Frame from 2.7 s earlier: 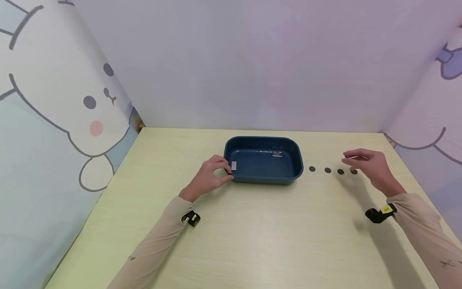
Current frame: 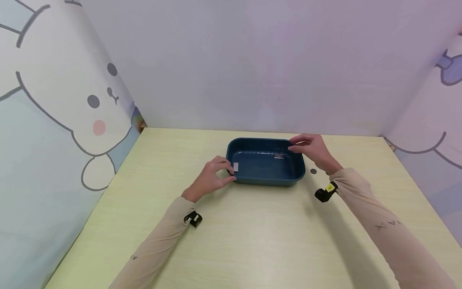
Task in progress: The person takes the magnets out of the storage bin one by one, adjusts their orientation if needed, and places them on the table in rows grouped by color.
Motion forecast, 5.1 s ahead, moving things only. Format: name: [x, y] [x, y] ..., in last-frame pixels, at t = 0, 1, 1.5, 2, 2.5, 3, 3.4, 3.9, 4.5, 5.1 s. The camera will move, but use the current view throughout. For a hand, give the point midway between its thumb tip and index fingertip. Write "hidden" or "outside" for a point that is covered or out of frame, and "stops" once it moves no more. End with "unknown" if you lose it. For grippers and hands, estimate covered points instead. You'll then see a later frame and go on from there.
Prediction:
rectangular silver magnet: [279, 156] [279, 156] [276, 156] [273, 159] [271, 160] [272, 160] [271, 156] [273, 152] [281, 152] [292, 154]
right hand: [292, 144] [282, 155] [280, 158] [276, 161] [274, 160] [274, 161] [274, 157] [277, 152] [285, 153] [299, 155]

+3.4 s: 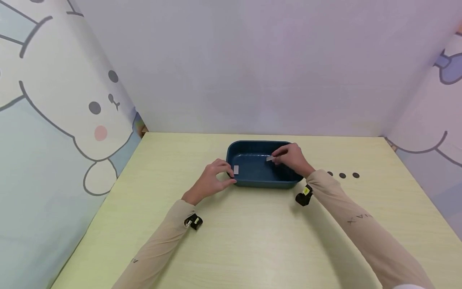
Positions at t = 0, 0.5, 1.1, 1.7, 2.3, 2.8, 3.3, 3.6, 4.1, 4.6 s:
rectangular silver magnet: [271, 158] [273, 154] [281, 154] [292, 155] [302, 161] [310, 167] [317, 171] [318, 173] [321, 178] [323, 182]
right hand: [274, 159] [277, 154] [285, 155] [299, 156] [310, 161] [319, 168] [326, 172] [329, 174] [330, 179] [332, 183]

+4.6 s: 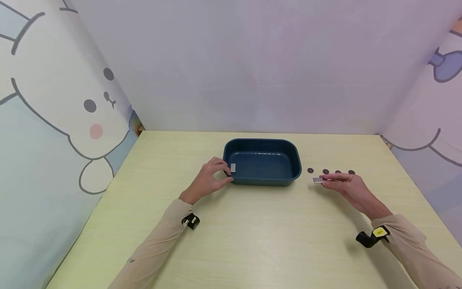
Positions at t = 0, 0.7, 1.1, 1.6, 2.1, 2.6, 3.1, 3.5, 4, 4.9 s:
right hand: [328, 181] [322, 183] [322, 184] [321, 185] [321, 188] [321, 189] [322, 190] [323, 189] [323, 189] [323, 175]

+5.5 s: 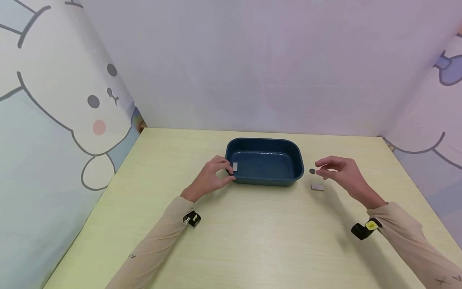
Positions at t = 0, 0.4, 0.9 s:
right hand: [320, 170] [313, 165] [303, 159]

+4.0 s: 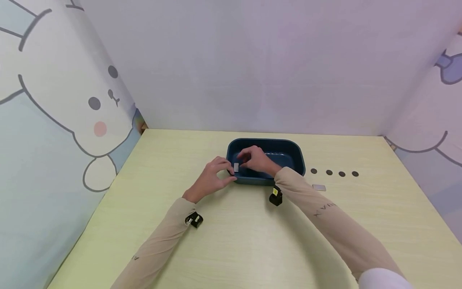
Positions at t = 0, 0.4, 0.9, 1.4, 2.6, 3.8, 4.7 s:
rectangular silver magnet: [236, 167] [236, 167] [238, 169] [242, 170] [250, 168] [259, 160] [271, 158]
right hand: [239, 164] [236, 167] [238, 169] [242, 168] [249, 167] [263, 160] [277, 158]

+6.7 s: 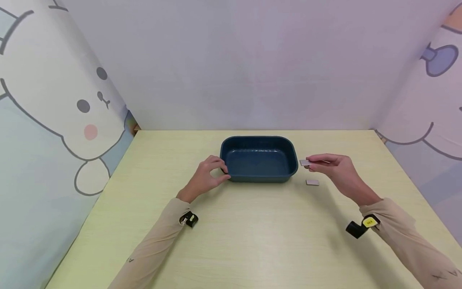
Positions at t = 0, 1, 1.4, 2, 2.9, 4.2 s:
rectangular silver magnet: [305, 162] [333, 168] [339, 171] [348, 176] [346, 183] [343, 183]
right hand: [313, 163] [342, 170] [348, 173] [357, 178] [355, 184] [351, 186]

